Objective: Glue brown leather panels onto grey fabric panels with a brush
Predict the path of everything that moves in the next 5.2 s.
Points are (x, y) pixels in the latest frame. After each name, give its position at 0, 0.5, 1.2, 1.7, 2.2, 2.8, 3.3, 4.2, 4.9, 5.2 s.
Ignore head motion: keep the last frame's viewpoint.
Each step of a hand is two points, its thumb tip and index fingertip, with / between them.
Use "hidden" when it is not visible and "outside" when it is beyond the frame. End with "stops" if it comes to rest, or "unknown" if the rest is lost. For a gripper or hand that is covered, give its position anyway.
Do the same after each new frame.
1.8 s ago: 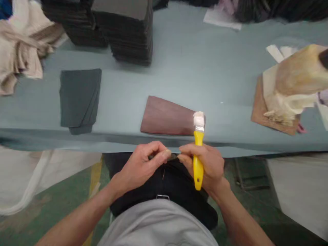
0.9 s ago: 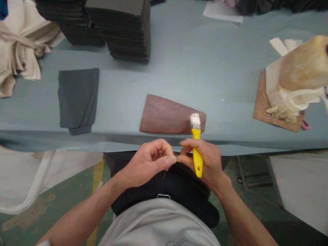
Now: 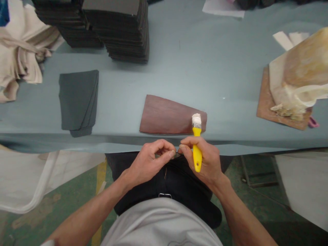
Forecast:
yellow-handled glue brush: (197, 140) (196, 146) (196, 137) (189, 139) (189, 139) (188, 138) (186, 134) (185, 130) stops
left hand: (174, 152)/(172, 157) (180, 152)/(167, 165) (177, 156)/(181, 155) (175, 157)/(177, 161) (177, 158)/(177, 163) (175, 155)/(173, 162) (174, 151)/(173, 158) (176, 153)/(172, 160) (178, 155)/(177, 159) (178, 155)/(177, 159)
right hand: (182, 145)/(181, 145) (179, 149)/(184, 158) (175, 149)/(177, 146) (171, 151)/(173, 148) (173, 150)/(175, 150) (174, 148)/(174, 149) (173, 146)/(173, 145) (172, 143)/(170, 142) stops

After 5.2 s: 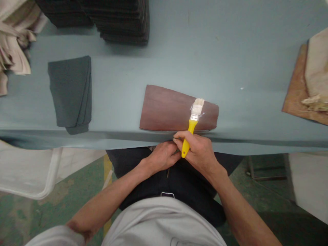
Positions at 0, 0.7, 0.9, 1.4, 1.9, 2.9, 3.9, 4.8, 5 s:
yellow-handled glue brush: (192, 127) (190, 127) (200, 132) (265, 125) outside (264, 89) (212, 65) (235, 68) (235, 65)
left hand: (182, 152)/(181, 156) (179, 152)/(179, 153) (179, 153)/(181, 154) (169, 126)/(172, 129) (163, 62)/(177, 11) (173, 98)/(177, 85) stops
right hand: (176, 140)/(174, 139) (176, 137)/(174, 139) (183, 138)/(179, 140) (223, 129)/(224, 128) (253, 101)/(270, 100) (217, 103)/(224, 98) (183, 82)/(191, 72) (203, 81)/(212, 70) (198, 84)/(208, 70)

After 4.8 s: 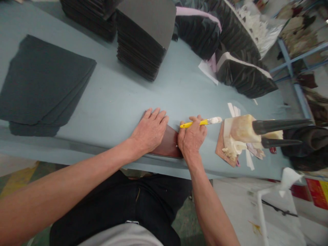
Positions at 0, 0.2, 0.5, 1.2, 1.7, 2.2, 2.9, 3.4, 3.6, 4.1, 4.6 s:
yellow-handled glue brush: (201, 123) (203, 122) (204, 122) (209, 123) (225, 119) (203, 120) (225, 126) (228, 158) (221, 167) (200, 162) (199, 161)
left hand: (164, 127)/(167, 118) (164, 127)/(167, 118) (164, 127)/(167, 118) (165, 127)/(166, 117) (165, 127)/(167, 118) (165, 127)/(167, 118) (164, 127)/(165, 117) (167, 127)/(168, 116) (178, 129)/(180, 119) (189, 135)/(189, 125) (191, 127)/(192, 116)
right hand: (184, 122)/(189, 118) (181, 124)/(188, 118) (183, 125)/(188, 120) (189, 121)/(194, 116) (199, 117)/(206, 111) (184, 120)/(188, 115) (205, 124)/(210, 119) (202, 156)/(211, 153) (197, 166)/(203, 163) (180, 164)/(185, 163) (178, 161)/(183, 162)

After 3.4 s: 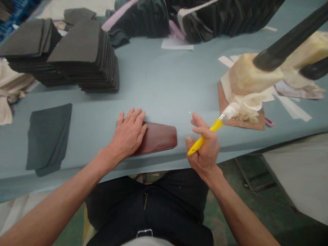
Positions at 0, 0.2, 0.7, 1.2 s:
yellow-handled glue brush: (214, 128) (213, 141) (192, 146) (191, 145)
left hand: (144, 125)/(146, 114) (156, 122)/(157, 110) (176, 122)/(174, 110) (175, 112)/(173, 101)
right hand: (184, 139)/(191, 131) (182, 151)/(187, 146) (168, 156)/(171, 153) (168, 154)/(170, 153)

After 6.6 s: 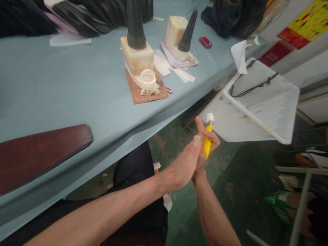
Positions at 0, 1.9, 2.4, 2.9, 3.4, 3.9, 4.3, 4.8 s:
yellow-handled glue brush: (209, 134) (207, 138) (186, 137) (159, 136) (78, 136) (89, 139) (79, 117) (76, 124)
left hand: (199, 137)/(215, 142) (168, 135)/(183, 141) (179, 140)/(197, 150) (97, 188)/(109, 173) (28, 187)/(22, 174) (34, 185)/(30, 173) (22, 186)/(4, 177) (13, 168)/(2, 152)
right hand: (197, 143)/(199, 133) (196, 134)/(204, 134) unknown

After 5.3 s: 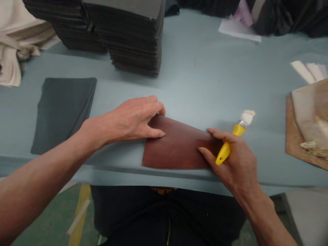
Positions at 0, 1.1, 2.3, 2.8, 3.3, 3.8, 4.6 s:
yellow-handled glue brush: (236, 135) (240, 135) (263, 148) (264, 154) (253, 146) (289, 143) hidden
brown leather panel: (179, 145) (183, 146) (187, 140) (181, 138) (183, 143) (198, 145) (195, 97)
left hand: (161, 134)/(159, 123) (178, 148)/(169, 142) (158, 134)/(157, 128) unknown
right hand: (199, 146)/(211, 134) (202, 144)/(215, 132) (213, 154)/(232, 148) (219, 154)/(238, 148) (220, 155)/(222, 150) (232, 150)/(238, 154) (235, 90)/(257, 79)

